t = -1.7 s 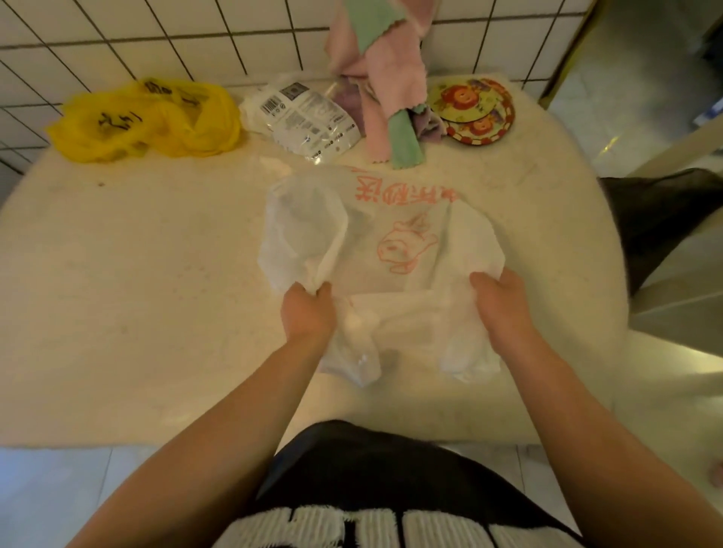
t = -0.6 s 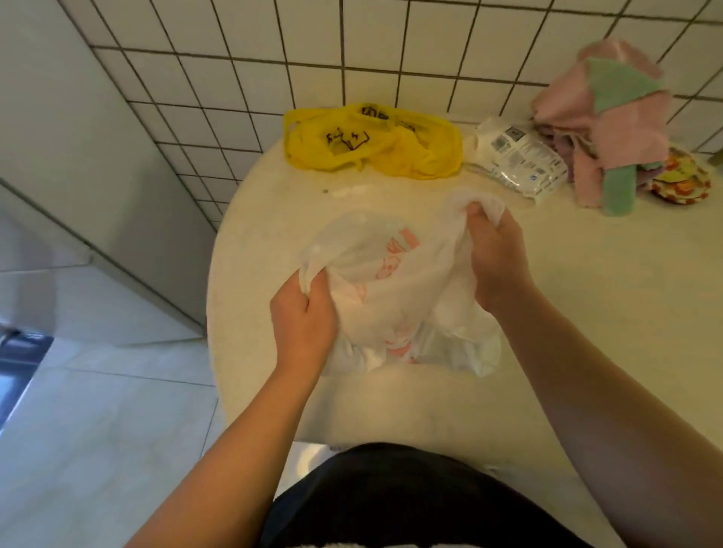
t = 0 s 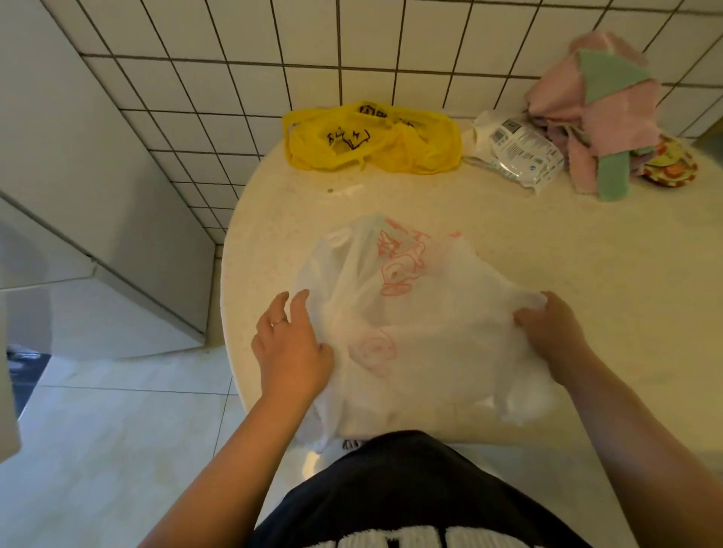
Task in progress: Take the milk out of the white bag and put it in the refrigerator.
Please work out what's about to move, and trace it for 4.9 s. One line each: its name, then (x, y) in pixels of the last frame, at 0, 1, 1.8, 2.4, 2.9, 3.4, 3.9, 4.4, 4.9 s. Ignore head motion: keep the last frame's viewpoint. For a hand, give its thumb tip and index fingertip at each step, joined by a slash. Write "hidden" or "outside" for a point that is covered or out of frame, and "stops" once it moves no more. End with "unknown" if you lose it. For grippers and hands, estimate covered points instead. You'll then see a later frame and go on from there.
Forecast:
white plastic bag with red print: (412, 328) (397, 321) (390, 272) (390, 286) (381, 273) (367, 275) (367, 306) (359, 298) (359, 298)
green and white milk carton: hidden hidden hidden hidden hidden (339, 268) (339, 268) (338, 276) (323, 279)
left hand: (322, 344)/(306, 296) (320, 261)/(324, 280) (334, 174)/(322, 185) (327, 208)/(322, 193) (293, 236)/(298, 241) (338, 305)/(336, 273) (318, 353)/(320, 343) (332, 293)/(329, 276) (317, 293)/(307, 276)
right hand: (517, 318)/(519, 303) (447, 299)/(445, 299) (453, 198)/(442, 186) (420, 221)/(434, 195) (376, 253)/(372, 217) (398, 306)/(394, 270) (405, 348)/(407, 334) (346, 252)/(343, 222) (344, 251)/(336, 234)

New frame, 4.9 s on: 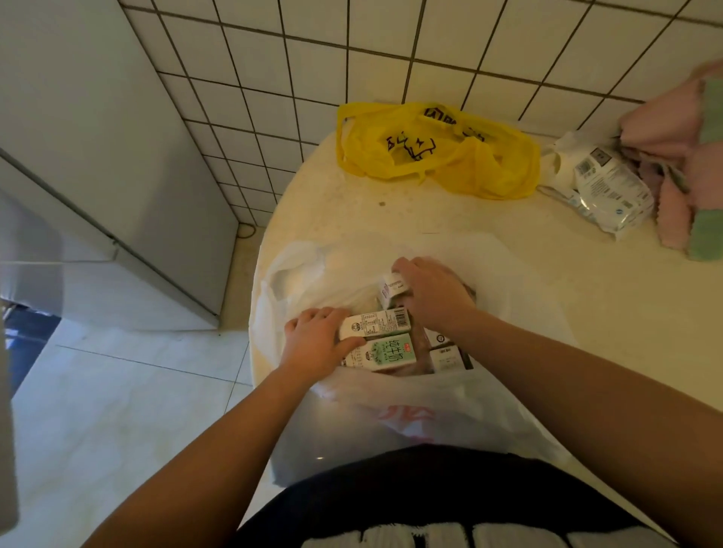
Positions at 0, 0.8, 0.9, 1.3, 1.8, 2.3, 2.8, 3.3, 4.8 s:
green and white milk carton: (373, 323) (349, 372) (349, 415) outside outside outside hidden outside outside
green and white milk carton: (395, 289) (474, 329) (479, 353) outside outside outside outside outside outside
left hand: (362, 334)/(350, 309) (317, 359)/(334, 372) (338, 405)/(355, 401) outside outside outside outside outside outside
right hand: (401, 293)/(394, 272) (508, 360)/(492, 355) (511, 404)/(489, 379) outside outside outside outside outside outside

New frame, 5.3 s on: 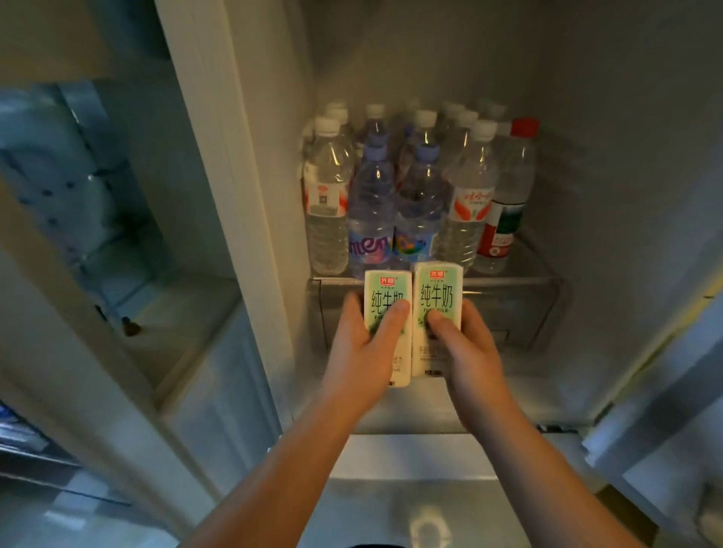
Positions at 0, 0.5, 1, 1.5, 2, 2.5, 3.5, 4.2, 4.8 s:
green and white milk carton: (387, 327) (439, 7) outside outside outside outside outside outside hidden
green and white milk carton: (437, 318) (513, 31) outside outside outside outside outside outside hidden
left hand: (399, 302)/(388, 292) (436, 19)/outside outside outside outside outside outside (467, 29)/outside (446, 547)/(428, 433)
right hand: (431, 313)/(428, 297) (499, 26)/(491, 9) outside outside outside outside outside outside outside/(563, 469)

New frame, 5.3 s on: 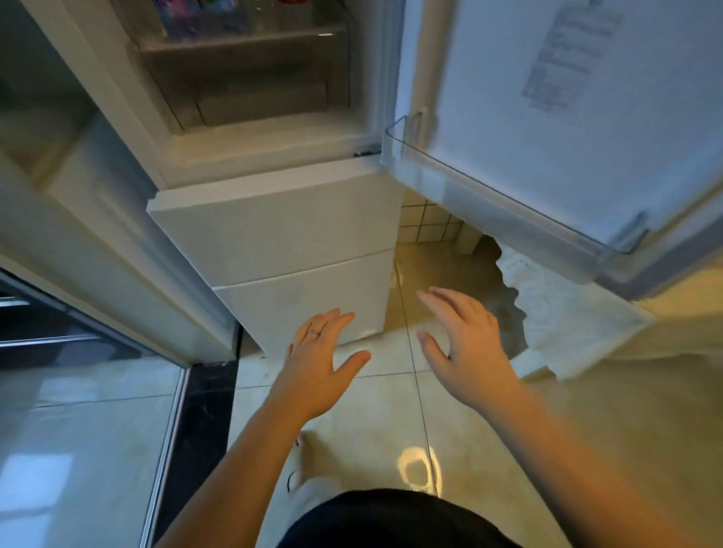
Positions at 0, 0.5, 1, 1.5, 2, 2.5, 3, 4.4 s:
white plastic bag with red print: hidden (714, 201) (714, 201) (714, 201) (714, 201) (721, 206) outside outside
green and white milk carton: hidden hidden (677, 219) (677, 219) (677, 219) (677, 219) (677, 219) outside
green and white milk carton: hidden hidden hidden hidden hidden (722, 216) outside outside
left hand: (366, 348)/(352, 309) (563, 423)/(544, 380) outside/(716, 353) outside outside/(713, 215) (714, 260)/(700, 251) outside/(713, 234) outside/(717, 220)
right hand: (422, 332)/(420, 295) (612, 420)/(609, 379) outside outside outside outside outside/(721, 223) outside

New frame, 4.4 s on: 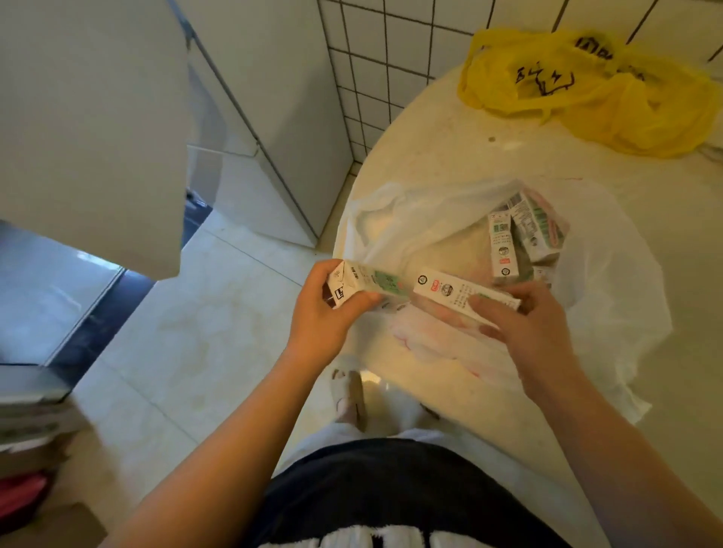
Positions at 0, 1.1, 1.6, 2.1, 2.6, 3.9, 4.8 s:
green and white milk carton: (367, 286) outside outside outside outside hidden outside
green and white milk carton: (465, 302) outside outside outside outside hidden outside
left hand: (376, 291)/(355, 269) outside outside outside outside unknown
right hand: (473, 299)/(494, 291) outside outside outside outside unknown

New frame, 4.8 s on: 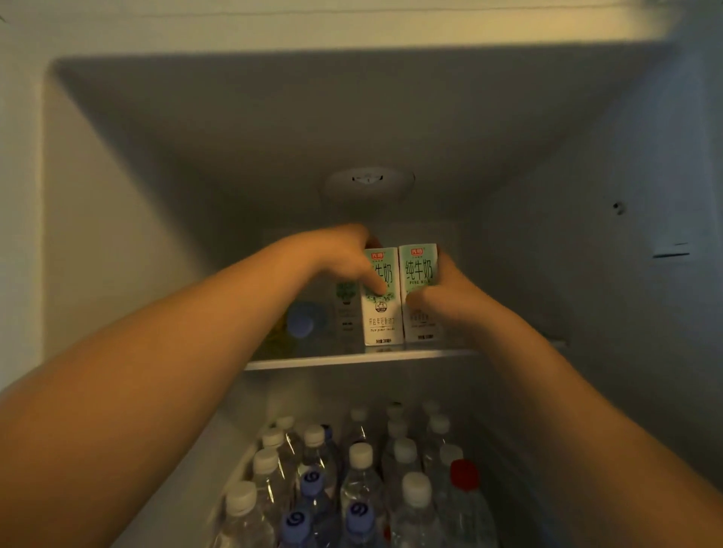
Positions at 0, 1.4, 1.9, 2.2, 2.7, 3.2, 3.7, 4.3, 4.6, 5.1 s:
green and white milk carton: (382, 296) (393, 289) (390, 290) (403, 331) (403, 331) (403, 331) (403, 331) hidden hidden hidden
green and white milk carton: (420, 293) hidden hidden (429, 313) (429, 313) (429, 313) (429, 313) hidden hidden hidden
left hand: (385, 293)/(382, 265) (405, 282)/(398, 263) (402, 298)/(402, 254) (392, 294)/(381, 250) (318, 304)/(300, 258) outside/(209, 458) unknown

